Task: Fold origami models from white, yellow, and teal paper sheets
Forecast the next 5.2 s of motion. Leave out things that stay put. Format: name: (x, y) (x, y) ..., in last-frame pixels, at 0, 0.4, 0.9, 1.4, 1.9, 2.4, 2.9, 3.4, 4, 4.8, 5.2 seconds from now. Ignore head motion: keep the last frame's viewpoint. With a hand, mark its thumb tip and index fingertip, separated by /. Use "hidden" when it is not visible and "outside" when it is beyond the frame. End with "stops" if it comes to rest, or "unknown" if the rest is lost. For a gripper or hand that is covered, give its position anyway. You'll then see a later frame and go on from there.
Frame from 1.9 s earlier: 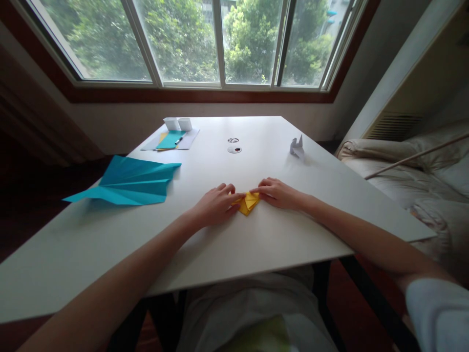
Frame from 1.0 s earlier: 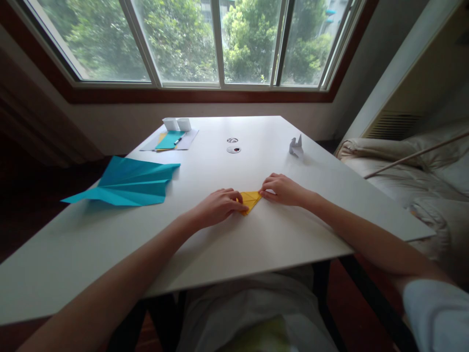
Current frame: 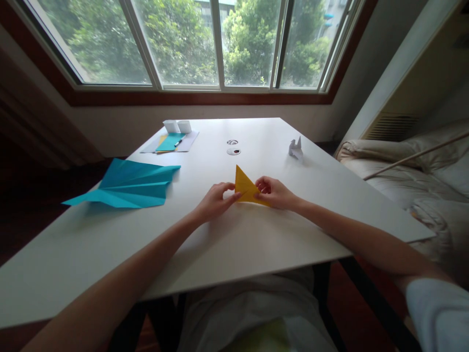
left hand: (241, 196)/(239, 191) (241, 192)/(237, 187) (234, 187)/(235, 179) (246, 191)/(245, 181) (246, 190)/(248, 180) (246, 190)/(248, 182) (247, 191)/(246, 182) (248, 194)/(246, 185) stops
right hand: (254, 196)/(255, 189) (252, 193)/(249, 192) (253, 186)/(250, 183) (251, 196)/(247, 187) (250, 198)/(249, 182) (249, 197)/(249, 179) (250, 199)/(242, 180) (249, 202)/(243, 182) (249, 200)/(244, 182) stops

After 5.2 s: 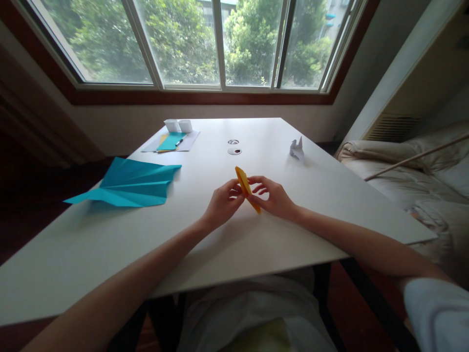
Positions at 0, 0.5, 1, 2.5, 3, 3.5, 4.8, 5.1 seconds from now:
left hand: (247, 195)/(249, 185) (247, 194)/(248, 185) (245, 196)/(245, 179) (243, 186)/(237, 182) (242, 189)/(238, 180) (242, 195)/(240, 188) (239, 192)/(239, 189) (235, 185)/(241, 184)
right hand: (250, 197)/(247, 181) (255, 189)/(250, 179) (260, 184)/(255, 183) (260, 179)/(258, 175) (258, 186)/(254, 179) (261, 192)/(252, 186) (257, 187)/(253, 183) (260, 184)/(256, 182)

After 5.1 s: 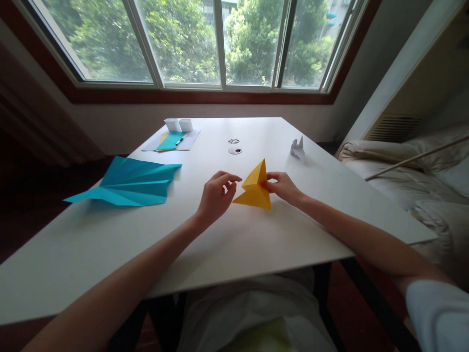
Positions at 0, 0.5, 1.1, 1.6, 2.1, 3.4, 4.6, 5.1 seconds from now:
yellow origami paper: (255, 188) (255, 184) (250, 187) (251, 199) stops
left hand: (236, 185)/(242, 183) (250, 190)/(244, 177) (242, 187)/(240, 180) (233, 200)/(242, 198) (244, 205)/(248, 204) (241, 208)/(244, 205) (237, 197)/(243, 190) (241, 202)/(253, 203)
right hand: (261, 184)/(257, 181) (259, 181)/(255, 178) (260, 185)/(255, 176) (262, 204)/(253, 195) (260, 203)/(253, 199) (260, 209)/(252, 201) (260, 193)/(252, 187) (255, 197)/(252, 196)

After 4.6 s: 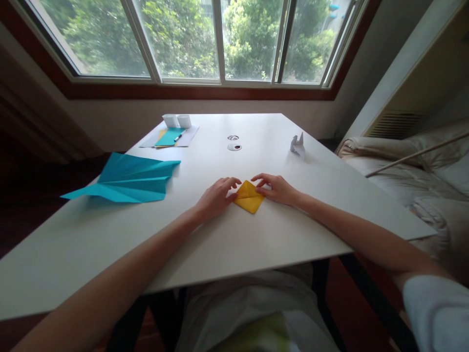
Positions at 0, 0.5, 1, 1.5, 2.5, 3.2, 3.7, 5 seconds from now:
yellow origami paper: (248, 197) (250, 199) (248, 197) (250, 197) (245, 181) (245, 193) (247, 197) (249, 194)
left hand: (236, 193)/(242, 187) (239, 198)/(252, 199) (228, 198)/(239, 202) (238, 202)/(244, 193) (234, 185)/(233, 183) (232, 194)/(235, 191) (236, 199)/(243, 200) (230, 201)/(246, 195)
right hand: (259, 190)/(251, 183) (254, 193)/(251, 193) (261, 191)/(253, 191) (260, 191)/(255, 192) (262, 183)/(260, 185) (259, 191)/(255, 189) (259, 197)/(254, 198) (255, 196)/(256, 191)

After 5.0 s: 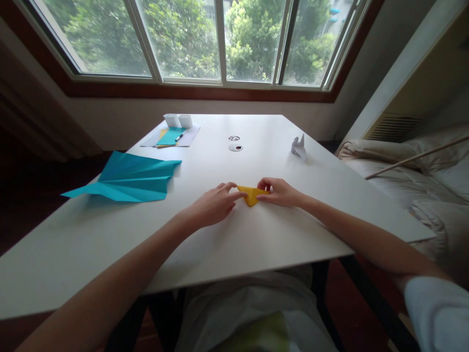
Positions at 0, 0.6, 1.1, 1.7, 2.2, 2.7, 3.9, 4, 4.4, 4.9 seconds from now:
yellow origami paper: (251, 195) (249, 183) (249, 189) (249, 185) (246, 188) (253, 193) (256, 177) (256, 178) (251, 185) (250, 182)
left hand: (233, 202)/(248, 195) (251, 187)/(246, 185) (253, 190)/(245, 183) (241, 184)/(244, 180) (250, 193)/(243, 180) (252, 190)/(250, 189) (248, 185)/(246, 176) (252, 188)/(252, 178) (251, 186)/(249, 184) (251, 184)/(250, 185)
right hand: (257, 197)/(258, 191) (252, 196)/(246, 182) (253, 199)/(249, 181) (258, 186)/(253, 180) (255, 190)/(250, 176) (257, 186)/(254, 184) (263, 174)/(263, 175) (263, 175)/(262, 176) (258, 183)/(258, 182) (254, 197)/(252, 199)

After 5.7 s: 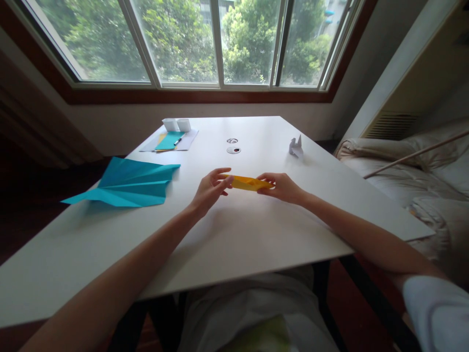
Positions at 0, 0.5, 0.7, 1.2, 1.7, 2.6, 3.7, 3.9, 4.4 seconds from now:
yellow origami paper: (248, 183) (250, 192) (249, 195) (247, 196) (246, 197) hidden (311, 164) stops
large creased teal paper sheet: (130, 183) (130, 183) (130, 183) (130, 183) (130, 183) (130, 183) (128, 183) (151, 180) (239, 208)
left hand: (234, 178)/(234, 173) (237, 195)/(238, 195) (238, 197)/(241, 192) (243, 196)/(242, 193) (246, 194)/(242, 186) (237, 189)/(236, 192) (146, 175)/(129, 179) (169, 178)/(159, 174) (241, 219)/(247, 198)
right hand: (259, 192)/(255, 184) (260, 199)/(252, 186) (257, 200)/(249, 183) (253, 197)/(254, 196) (252, 195)/(253, 197) unknown

